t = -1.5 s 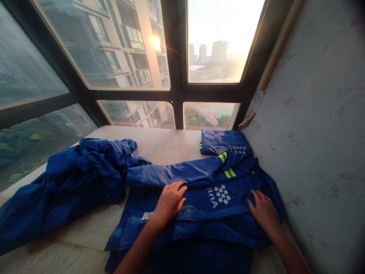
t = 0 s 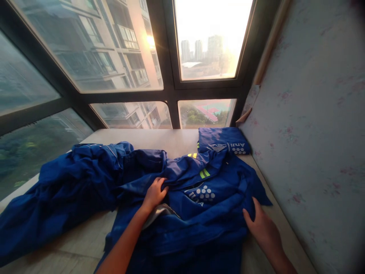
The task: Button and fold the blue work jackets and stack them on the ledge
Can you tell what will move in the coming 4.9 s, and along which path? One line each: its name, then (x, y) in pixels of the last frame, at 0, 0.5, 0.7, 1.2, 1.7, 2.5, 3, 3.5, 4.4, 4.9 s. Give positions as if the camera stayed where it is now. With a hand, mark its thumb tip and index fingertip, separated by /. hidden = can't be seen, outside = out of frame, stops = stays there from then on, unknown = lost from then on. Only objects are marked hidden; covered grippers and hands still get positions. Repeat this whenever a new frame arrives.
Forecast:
blue work jacket with reflective stripes: (188, 209) (195, 211) (191, 205) (188, 206) (192, 210) (196, 208) (195, 208) (195, 206) (139, 167) (27, 183)
left hand: (167, 186)/(168, 181) (160, 151)/(164, 147) (163, 150)/(166, 142) (155, 192)/(156, 185) (106, 158)/(107, 154) (171, 213)/(184, 204) (180, 191)/(181, 191) (202, 196)/(197, 176) (98, 141)/(96, 135) outside
right hand: (247, 209)/(253, 198) (241, 138)/(239, 124) (214, 136)/(216, 121) (208, 197)/(212, 182) (251, 160)/(251, 149) (199, 201)/(194, 188) (210, 186)/(209, 179) (205, 194)/(197, 182) (246, 202)/(241, 193) (245, 202)/(241, 196)

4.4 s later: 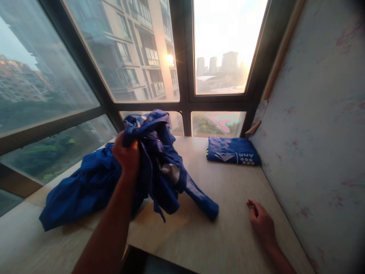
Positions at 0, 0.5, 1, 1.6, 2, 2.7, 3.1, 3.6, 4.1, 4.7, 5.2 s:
blue work jacket with reflective stripes: (159, 161) (86, 163) (100, 181) (96, 192) stops
blue work jacket with reflective stripes: (233, 151) (233, 151) (233, 151) (233, 151) (233, 151) (225, 160) (220, 187) (215, 201) (222, 204) (216, 214) (213, 214)
left hand: (134, 138)/(133, 134) (74, 124)/(69, 119) (121, 161)/(112, 159) (177, 189)/(177, 195) (179, 186)/(180, 190) (179, 187)/(180, 190) (180, 186)/(180, 190) (179, 186)/(180, 190) (179, 185)/(179, 189) (179, 185)/(180, 189) (189, 175)/(187, 175)
right hand: (252, 210)/(248, 202) (252, 210)/(247, 205) (252, 209)/(248, 204) (252, 207)/(248, 203) (239, 163)/(239, 161) (226, 168)/(229, 163) (222, 200)/(224, 190) (225, 209)/(223, 204) (242, 177)/(242, 173) (241, 189)/(242, 184) (239, 190)/(238, 189)

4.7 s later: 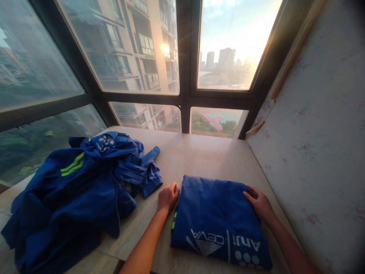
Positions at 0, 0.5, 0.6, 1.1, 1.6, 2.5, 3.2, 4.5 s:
blue work jacket with reflective stripes: (218, 221) (216, 222) (216, 223) (221, 215) (224, 154) (214, 183) (215, 185) (190, 200)
left hand: (177, 188)/(177, 192) (188, 177)/(186, 176) (191, 181)/(190, 181) (195, 181)/(194, 174) (187, 163)/(192, 157) (188, 183)/(185, 171) (193, 173)/(193, 168) (173, 199)/(177, 192)
right hand: (243, 193)/(243, 187) (242, 194)/(239, 193) (243, 196)/(242, 193) (245, 186)/(246, 181) (258, 178)/(252, 168) (237, 185)/(236, 181) (246, 176)/(246, 168) (222, 188)/(218, 182)

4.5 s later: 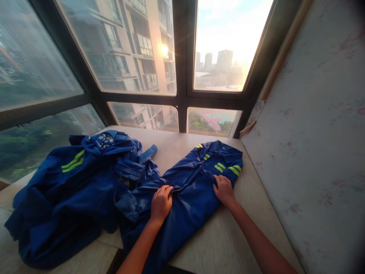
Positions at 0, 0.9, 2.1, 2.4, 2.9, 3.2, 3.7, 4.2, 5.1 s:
blue work jacket with reflective stripes: (185, 194) (202, 204) (202, 194) (200, 195) (199, 197) (198, 197) (196, 193) (195, 192) (199, 198)
left hand: (169, 193)/(173, 187) (185, 167)/(187, 165) (175, 218)/(182, 207) (169, 221)/(177, 210) (161, 219)/(169, 213) (182, 210)/(190, 201) (217, 202)/(224, 198) (239, 193)/(242, 192) (235, 195)/(235, 192)
right hand: (216, 183)/(213, 177) (213, 264)/(207, 253) (199, 173)/(202, 167) (207, 177)/(206, 176) (209, 208)/(201, 207) (229, 191)/(221, 184) (254, 202)/(249, 198) (251, 197)/(249, 194) (254, 195)/(254, 200)

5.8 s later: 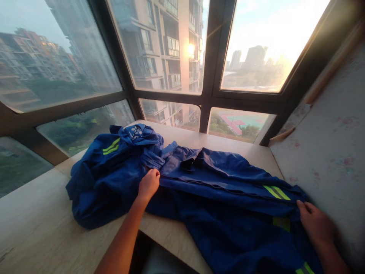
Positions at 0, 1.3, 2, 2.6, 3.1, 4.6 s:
blue work jacket with reflective stripes: (228, 202) (224, 199) (223, 198) (228, 200) (226, 203) (136, 134)
left hand: (160, 176)/(161, 178) (162, 182)/(163, 184) (163, 182)/(165, 183) (157, 174)/(160, 168) (167, 181)/(168, 176) (101, 94)/(95, 87)
right hand: (296, 202)/(295, 205) (194, 186)/(192, 186) (192, 167)/(188, 164) (228, 179)/(223, 178) (230, 190)/(226, 184) (246, 216)/(243, 206)

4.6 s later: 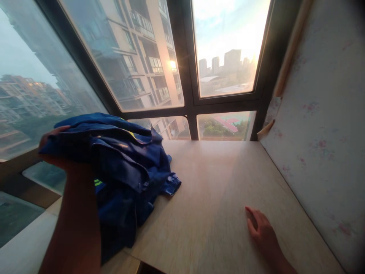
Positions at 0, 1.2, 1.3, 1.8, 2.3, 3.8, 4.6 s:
blue work jacket with reflective stripes: (123, 160) (131, 179) stops
left hand: (80, 132)/(75, 126) (206, 204)/(208, 211) (205, 202)/(207, 209) stops
right hand: (250, 219)/(246, 209) (228, 205)/(227, 212) (226, 203)/(226, 213) (222, 206)/(225, 215) stops

